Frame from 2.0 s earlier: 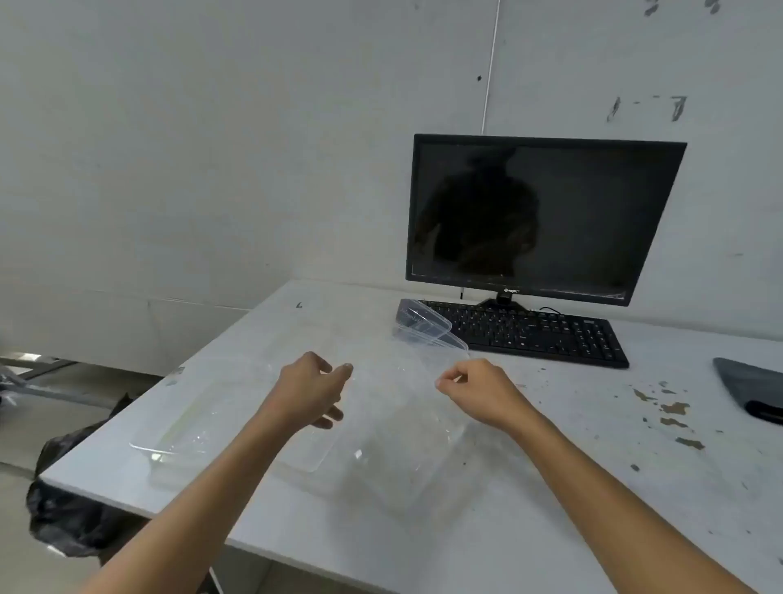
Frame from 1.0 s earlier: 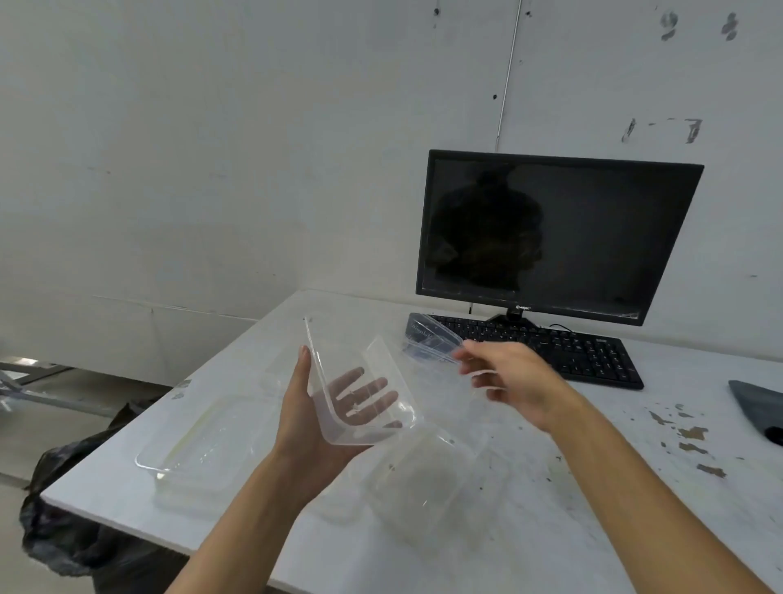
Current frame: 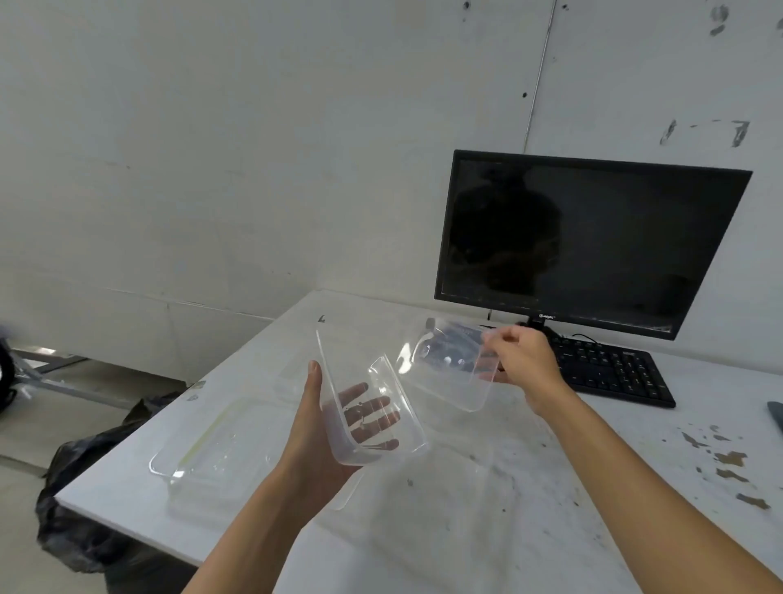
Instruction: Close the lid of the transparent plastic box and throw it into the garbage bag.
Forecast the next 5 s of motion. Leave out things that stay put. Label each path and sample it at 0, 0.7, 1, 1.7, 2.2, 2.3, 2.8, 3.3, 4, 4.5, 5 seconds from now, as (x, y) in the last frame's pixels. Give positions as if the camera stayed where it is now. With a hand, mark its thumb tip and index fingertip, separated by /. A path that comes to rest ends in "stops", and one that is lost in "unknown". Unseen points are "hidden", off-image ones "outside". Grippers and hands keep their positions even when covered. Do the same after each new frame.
transparent plastic box: (369, 405) (372, 404) (380, 406) (426, 390) (454, 369) (452, 372) (311, 390) (168, 376) (151, 370) hidden hidden
transparent plastic lid: (450, 365) (379, 395) (388, 396) (429, 382) (457, 363) (455, 367) (311, 383) (166, 368) (147, 367) hidden hidden
black garbage bag: (92, 521) (92, 521) (92, 521) (92, 521) (92, 521) (92, 521) (92, 521) (92, 521) (146, 482) (129, 439) (133, 430)
left hand: (319, 364)/(373, 388) (332, 359)/(397, 369) (347, 363)/(392, 381) (389, 354)/(422, 375) (451, 420)/(451, 426) (449, 420)/(447, 428) (251, 401)/(273, 404) (19, 462)/(40, 460) (124, 469)/(102, 508) (91, 436)/(85, 434) (75, 429)/(82, 428)
right hand: (487, 336)/(483, 340) (406, 422)/(404, 414) (418, 447)/(412, 431) (489, 396)/(456, 406) (502, 389)/(475, 416) (499, 390)/(473, 413) (369, 408)/(355, 402) (209, 362)/(210, 373) (169, 345)/(174, 347) (194, 373)/(201, 381) (186, 369)/(183, 373)

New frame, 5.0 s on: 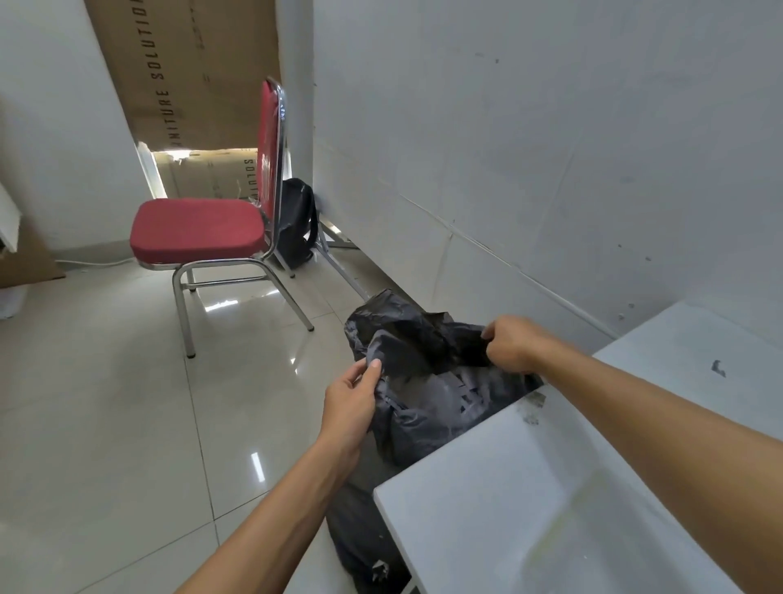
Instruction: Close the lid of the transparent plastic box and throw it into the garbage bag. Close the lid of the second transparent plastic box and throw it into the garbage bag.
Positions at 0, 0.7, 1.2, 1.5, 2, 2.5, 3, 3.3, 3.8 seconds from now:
transparent plastic box: (599, 545) (599, 545) (599, 545) (607, 539) outside outside outside outside outside
black garbage bag: (422, 392) (428, 487) stops
left hand: (378, 362)/(379, 358) (480, 421)/(465, 407) (557, 475)/(519, 468) (586, 482)/(559, 479) outside outside outside outside unknown
right hand: (500, 349)/(486, 346) outside outside outside unknown

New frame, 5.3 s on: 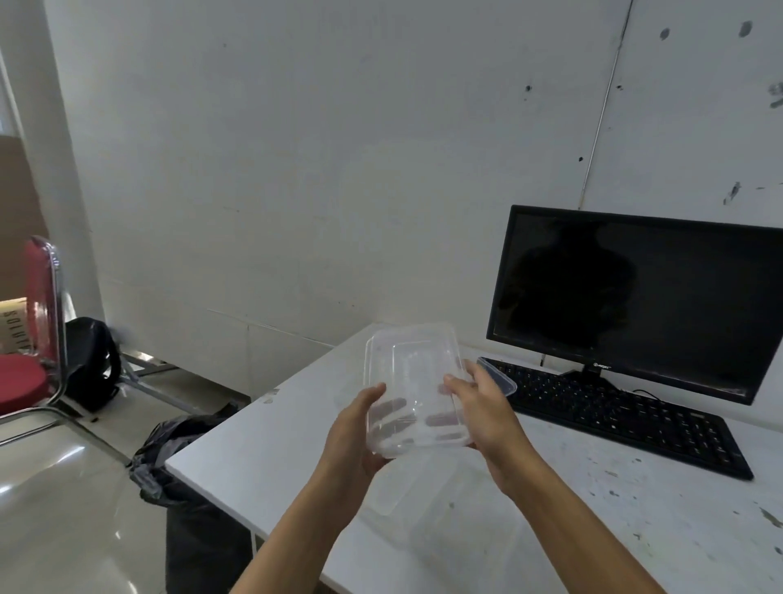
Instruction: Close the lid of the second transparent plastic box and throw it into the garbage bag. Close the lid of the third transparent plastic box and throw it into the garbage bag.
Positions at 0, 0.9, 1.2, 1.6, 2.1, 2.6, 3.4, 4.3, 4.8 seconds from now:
transparent plastic box: (416, 394) (438, 379) (434, 381) (344, 392) (261, 359) (232, 379) (245, 426) hidden hidden
transparent plastic lid: (416, 386) (437, 373) (433, 374) (344, 383) (261, 354) (232, 377) (245, 424) hidden hidden
black garbage bag: (190, 502) (190, 502) (190, 502) (190, 502) (190, 502) (210, 465) (209, 462) (187, 508) (187, 508)
left hand: (386, 388)/(401, 389) (411, 398)/(412, 380) (410, 396)/(409, 384) (319, 405)/(327, 394) (174, 402)/(178, 396) (203, 432)/(159, 449) (176, 427)/(173, 429) (197, 397)/(200, 387) (311, 424)/(310, 416)
right hand: (448, 374)/(444, 360) (461, 370)/(457, 358) (458, 381)/(452, 373) (370, 397)/(361, 398) (281, 354)/(281, 360) (240, 366)/(247, 365) (257, 398)/(265, 402) (299, 351)/(295, 349) (402, 414)/(401, 410)

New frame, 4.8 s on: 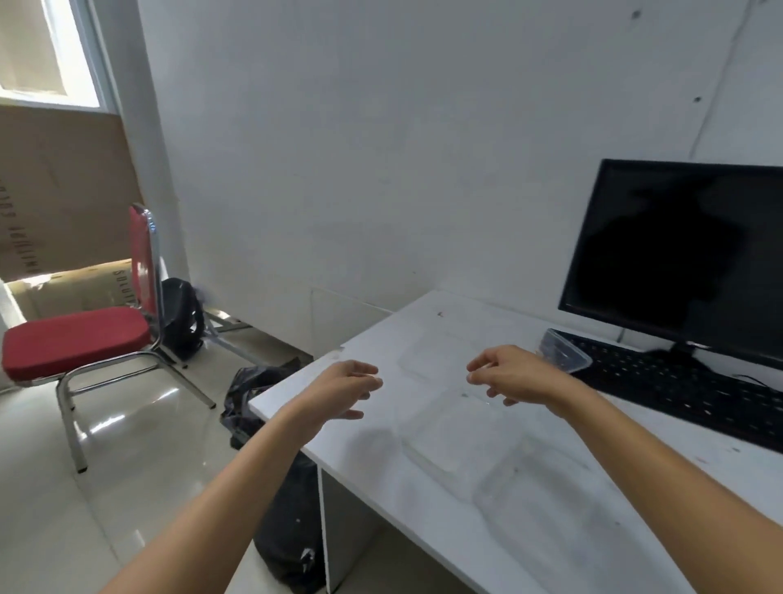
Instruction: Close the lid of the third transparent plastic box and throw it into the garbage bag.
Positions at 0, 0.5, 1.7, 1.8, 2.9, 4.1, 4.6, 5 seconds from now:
transparent plastic box: (455, 438) (454, 430) (457, 382) (459, 384) (448, 375) (472, 364) (460, 371) (402, 362)
transparent plastic lid: (562, 352) (562, 352) (554, 358) (553, 360) (452, 367) (475, 362) (462, 371) (406, 361)
left hand: (379, 380)/(377, 372) (436, 395)/(427, 402) (438, 348)/(473, 361) (441, 348)/(475, 362) (426, 351)/(469, 366) (474, 383)/(465, 371) (445, 364)/(460, 366) (368, 364)/(383, 364)
right hand: (470, 378)/(469, 374) (506, 410)/(529, 423) (585, 365)/(590, 367) (579, 365)/(581, 367) (460, 384)/(451, 375) (517, 363)/(501, 371) (503, 361)/(492, 370) (447, 357)/(438, 371)

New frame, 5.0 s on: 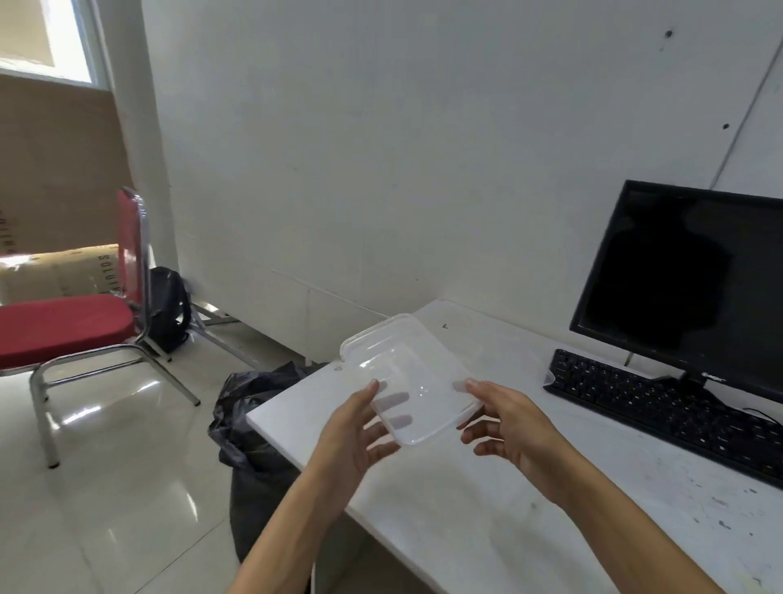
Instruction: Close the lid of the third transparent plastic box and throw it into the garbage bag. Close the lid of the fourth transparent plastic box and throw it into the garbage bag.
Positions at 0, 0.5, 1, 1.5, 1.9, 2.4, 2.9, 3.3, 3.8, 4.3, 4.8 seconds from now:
transparent plastic box: (410, 381) (334, 340) (300, 347) (294, 397) (295, 382) hidden hidden hidden hidden hidden hidden
transparent plastic lid: (411, 377) (334, 334) (298, 344) (294, 394) (294, 377) hidden hidden hidden hidden hidden hidden
transparent plastic box: (540, 533) (540, 533) (540, 533) (540, 533) (540, 533) (540, 533) (540, 533) (540, 533) (540, 533) (536, 503) (508, 440)
black garbage bag: (259, 459) (259, 459) (261, 417) (278, 415) (275, 404) (269, 371) (319, 420) stops
left hand: (380, 386)/(392, 383) (216, 370)/(235, 370) (264, 378)/(219, 405) (252, 382)/(257, 385) (246, 376)/(251, 380) (252, 373)/(247, 383) (293, 353)/(284, 357) (404, 378)/(405, 381) (515, 455)/(510, 463) (509, 450)/(522, 453) (502, 388)/(552, 425)
right hand: (463, 382)/(451, 394) (389, 330)/(378, 336) (322, 317)/(323, 326) (301, 362)/(309, 369) (304, 346)/(316, 356) (305, 332)/(296, 337) (405, 333)/(395, 338) (525, 358)/(516, 360) (619, 449)/(627, 459) (620, 459)/(611, 461) (616, 431)/(607, 429)

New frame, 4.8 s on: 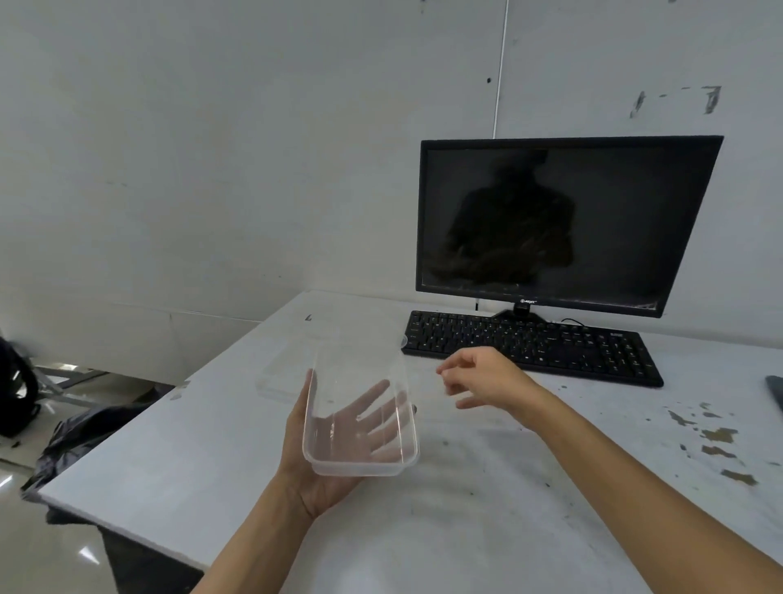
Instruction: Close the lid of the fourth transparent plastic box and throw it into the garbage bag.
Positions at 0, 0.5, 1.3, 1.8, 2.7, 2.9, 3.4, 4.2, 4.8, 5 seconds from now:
transparent plastic box: (360, 414) (349, 422) (343, 422) (337, 418) (365, 388) (373, 380) (350, 372) (252, 344) (137, 382) (156, 432)
transparent plastic lid: (471, 410) (483, 406) (468, 404) (339, 406) (359, 380) (366, 374) (345, 365) (241, 338) (119, 375) (138, 425)
black garbage bag: (80, 453) (80, 453) (80, 453) (80, 453) (80, 453) (80, 453) (80, 453) (80, 453) (80, 453) (12, 408)
left hand: (324, 368)/(392, 388) (303, 384)/(369, 393) (290, 387)/(354, 389) (303, 385)/(359, 378) (344, 394)/(365, 387) (357, 398)/(378, 401) (353, 390)/(373, 415) (158, 411)/(176, 419) (72, 433)/(82, 470) (90, 433)/(100, 442)
right hand: (443, 375)/(438, 376) (457, 440)/(451, 375) (440, 381)/(434, 365) (338, 387)/(325, 367) (385, 361)/(391, 387) (391, 349)/(393, 369) (385, 372)/(382, 390) (287, 331)/(292, 344) (144, 355)/(155, 355) (150, 398)/(168, 398)

